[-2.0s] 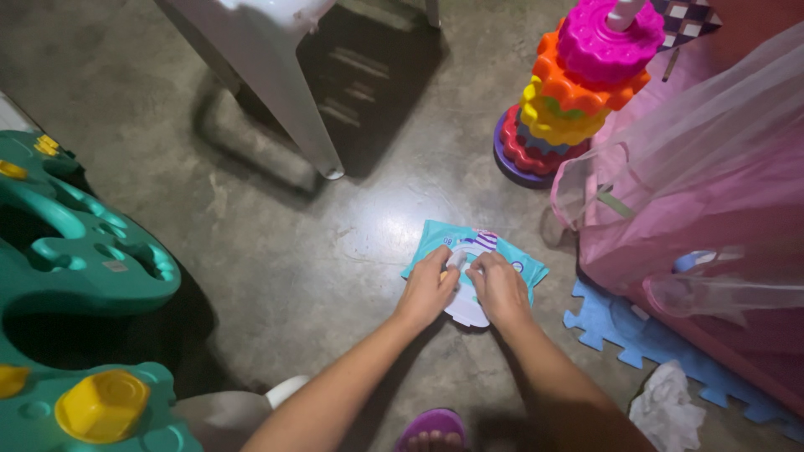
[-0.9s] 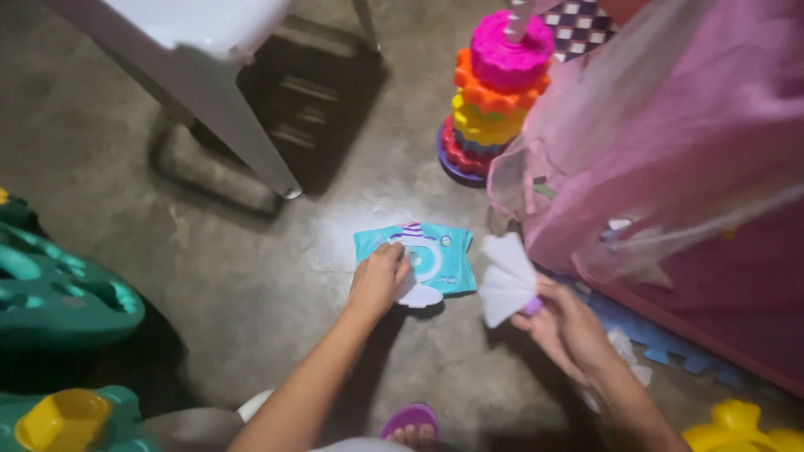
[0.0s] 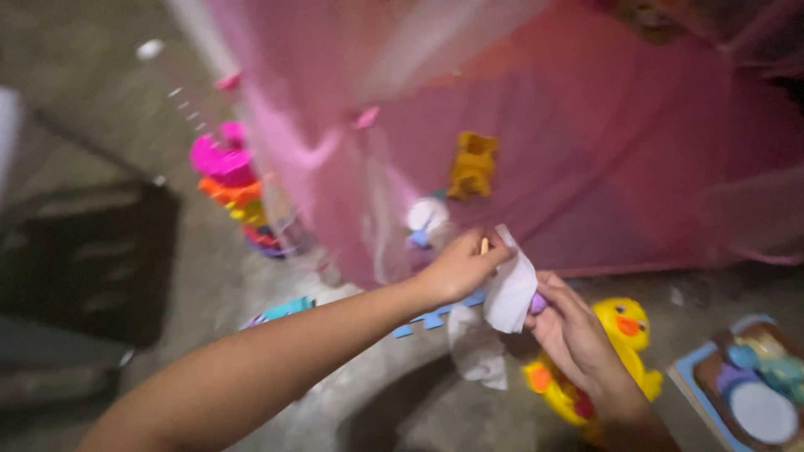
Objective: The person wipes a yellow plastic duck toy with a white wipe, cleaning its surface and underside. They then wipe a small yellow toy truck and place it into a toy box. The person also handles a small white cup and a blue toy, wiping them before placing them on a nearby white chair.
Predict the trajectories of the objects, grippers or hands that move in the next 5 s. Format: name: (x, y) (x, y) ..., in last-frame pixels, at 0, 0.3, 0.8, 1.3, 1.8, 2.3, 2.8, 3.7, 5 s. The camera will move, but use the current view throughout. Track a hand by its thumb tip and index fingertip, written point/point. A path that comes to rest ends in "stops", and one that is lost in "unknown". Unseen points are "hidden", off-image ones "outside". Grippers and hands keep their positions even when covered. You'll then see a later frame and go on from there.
white wet wipe: (510, 286) (626, 261) (637, 310) (628, 307) (644, 329) (589, 305) (672, 357) (687, 336) (682, 334)
small purple toy scoop: (538, 303) (613, 289) (648, 328) (679, 331) (636, 319) (644, 320) (653, 321) (640, 331) (659, 323)
small tan toy cone: (484, 246) (586, 272) (594, 293) (601, 312) (607, 330) (626, 330) (647, 329) (645, 330) (630, 338)
left hand: (514, 251)/(501, 254) (640, 283)/(601, 258) (616, 284)/(638, 293) (575, 284)/(639, 296) (592, 300)/(617, 304) (560, 287)/(590, 291) (639, 318)/(631, 301) (641, 320)/(638, 323) (598, 286)/(616, 273)
right hand: (542, 278)/(524, 271) (600, 310)/(604, 269) (654, 316)/(658, 307) (645, 329)/(644, 307) (648, 332)/(643, 314) (611, 343)/(614, 309) (664, 336)/(668, 336) (656, 319)/(665, 334) (684, 322)/(674, 304)

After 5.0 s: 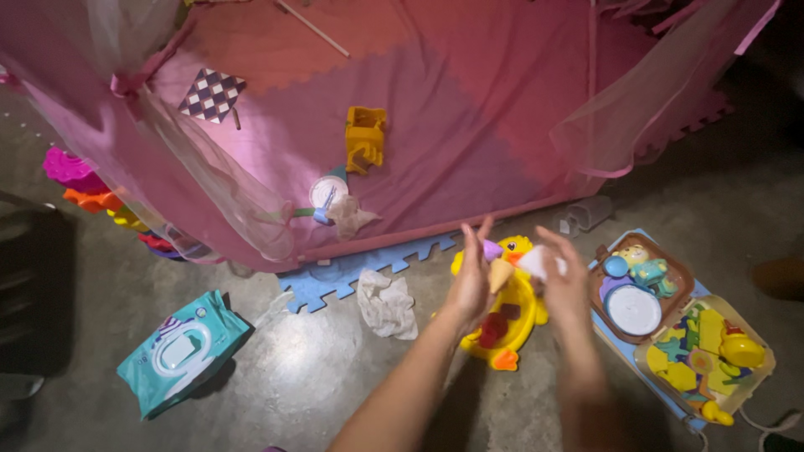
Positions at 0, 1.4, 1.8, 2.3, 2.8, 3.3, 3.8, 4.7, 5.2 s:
white wet wipe: (540, 262) (527, 282) (573, 297) (623, 299) (520, 262) (578, 255) (571, 249) (591, 273) (598, 264)
small purple toy scoop: (491, 250) (493, 268) (559, 281) (597, 292) (612, 270) hidden hidden hidden hidden
small tan toy cone: (499, 274) (484, 274) (533, 275) hidden hidden hidden hidden hidden hidden
small round yellow toy piece: hidden hidden hidden (471, 295) (508, 275) (552, 250) (558, 257) (560, 268) (595, 251)
left hand: (462, 230)/(488, 219) (509, 282)/(495, 192) (493, 301)/(476, 209) (444, 284)/(452, 245) (471, 288)/(475, 277) (539, 242)/(552, 260) (544, 244)/(557, 253) (552, 274)/(557, 272) (599, 258)/(609, 235)
right hand: (540, 252)/(533, 237) (495, 274)/(489, 259) (549, 287)/(552, 279) (619, 291)/(635, 281) (522, 260)/(517, 246) (574, 255)/(566, 245) (577, 256)/(567, 243) (575, 272)/(574, 269) (595, 250)/(583, 254)

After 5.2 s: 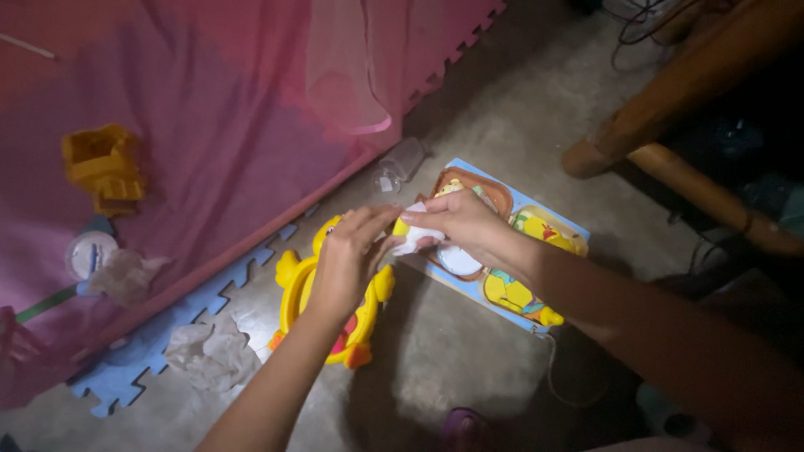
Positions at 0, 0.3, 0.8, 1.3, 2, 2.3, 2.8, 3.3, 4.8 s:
white wet wipe: (420, 231) (420, 226) (454, 187) outside outside outside outside outside (387, 239)
small round yellow toy piece: (401, 227) (398, 221) (429, 178) outside outside outside outside outside hidden
left hand: (399, 241)/(399, 213) (403, 234)/(394, 210) (433, 192)/(430, 159) (626, 114)/(658, 39) (508, 117)/(536, 88) (488, 53)/(505, 34) (479, 85)/(491, 50) (452, 82)/(457, 63) (385, 297)/(380, 289)
right hand: (410, 218)/(404, 223) (408, 207)/(391, 213) (431, 175)/(425, 174) outside outside outside outside outside (382, 244)/(374, 230)

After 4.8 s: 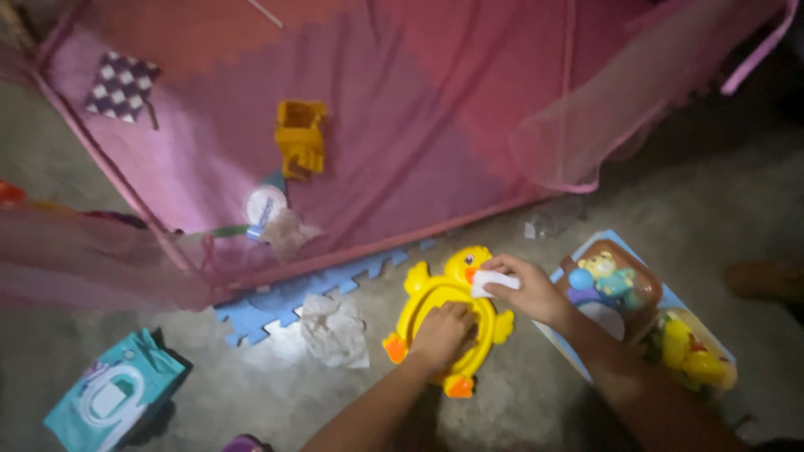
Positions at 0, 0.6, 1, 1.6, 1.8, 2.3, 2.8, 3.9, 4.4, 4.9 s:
white wet wipe: (494, 282) (475, 304) (467, 323) (485, 321) (581, 326) (711, 353) (501, 343) (500, 332) (464, 316) (424, 342)
purple toy letter B: hidden (465, 299) (466, 311) (470, 321) (523, 338) (642, 375) (642, 375) (642, 375) (642, 375) hidden
small bright pink toy piece: hidden hidden hidden hidden hidden hidden (491, 328) (488, 302) (391, 294) (399, 317)
left hand: (474, 338)/(470, 328) (462, 303)/(464, 290) (458, 315)/(463, 299) (467, 327)/(466, 310) (460, 336)/(452, 325) (442, 362)/(449, 357) (483, 339)/(489, 317) (489, 323)/(480, 301) (381, 305)/(391, 292) (398, 325)/(400, 314)
right hand: (488, 286)/(483, 270) (475, 305)/(470, 280) (472, 296)/(467, 288) (478, 311)/(476, 293) (564, 319)/(569, 317) (712, 342)/(719, 347) (518, 318)/(494, 311) (514, 299)/(489, 290) (471, 298)/(461, 295) (410, 334)/(409, 322)

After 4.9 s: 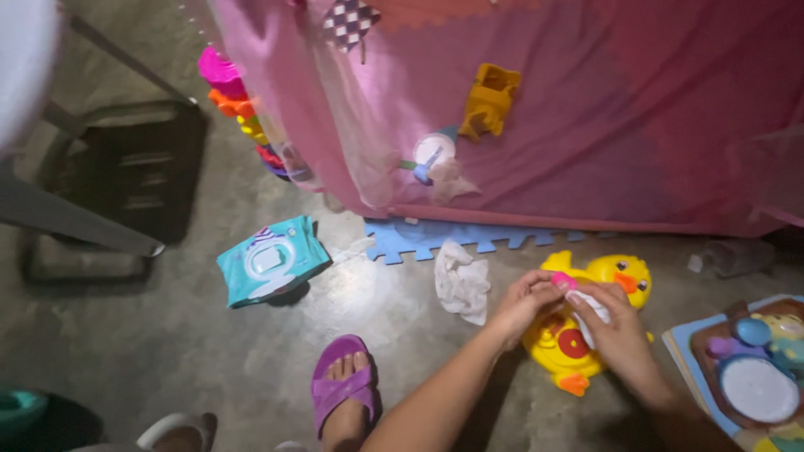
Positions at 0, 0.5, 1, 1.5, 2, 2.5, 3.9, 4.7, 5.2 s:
white wet wipe: (588, 311) (606, 305) (642, 328) (618, 314) (576, 272) (521, 254) (446, 268) (510, 280) (498, 236)
round white toy plate: (435, 152) (435, 152) (464, 158) (477, 170) (500, 175) (481, 222) (372, 231) hidden hidden
light blue toy utensil: (423, 171) (423, 171) (466, 187) (454, 163) (482, 147) hidden (422, 221) outside hidden
left hand: (561, 288)/(561, 280) (420, 180)/(410, 173) (467, 192)/(464, 174) (462, 170)/(447, 159) (486, 159)/(474, 153) (456, 203)/(436, 211) (391, 284)/(391, 174) (21, 73)/outside (133, 72)/(112, 43)
right hand: (577, 298)/(574, 288) (608, 289)/(594, 289) (649, 313)/(637, 311) (617, 318)/(616, 299) (558, 250)/(555, 247) (510, 224)/(497, 225) (425, 232)/(421, 224) (493, 250)/(486, 240) (481, 219)/(486, 212)

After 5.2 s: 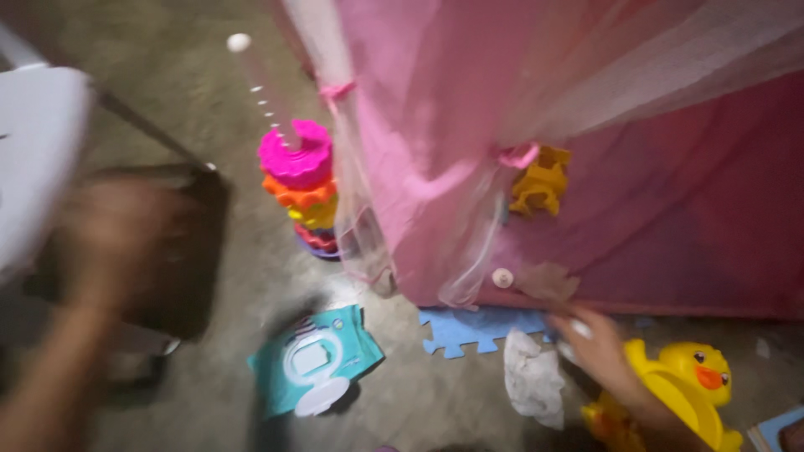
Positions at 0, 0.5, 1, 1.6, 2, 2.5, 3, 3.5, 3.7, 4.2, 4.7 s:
white wet wipe: (574, 339) (537, 283) (634, 316) (664, 364) (658, 373) (610, 380) (610, 395) (610, 416) (598, 419) hidden hidden
small white cup with teal inside: (502, 277) (549, 275) (615, 272) (641, 321) (631, 325) (585, 351) (579, 355) (572, 360) (558, 362) (300, 265) hidden
green toy knife: hidden hidden hidden hidden (571, 333) (262, 287) outside outside outside outside outside
teal toy triangle: (504, 214) (504, 214) (504, 214) (536, 223) (599, 278) (463, 331) (30, 157) (246, 242) (443, 355) hidden hidden
left hand: (185, 198)/(162, 167) (502, 286)/(495, 268) (502, 220)/(495, 211) (547, 231)/(528, 221) (579, 253)/(617, 285) (429, 300)/(460, 312) (54, 159)/outside (232, 253)/(252, 237) (464, 374)/(467, 332) (305, 265)/(305, 261) outside
right hand: (554, 320)/(553, 309) (536, 270)/(536, 264) (632, 278)/(622, 272) (662, 328)/(648, 316) (649, 333)/(637, 316) (591, 338)/(575, 326) (570, 319)/(560, 312) (586, 365)/(574, 365) (570, 372)/(555, 367) (521, 335)/(506, 333) (539, 322)/(524, 315)

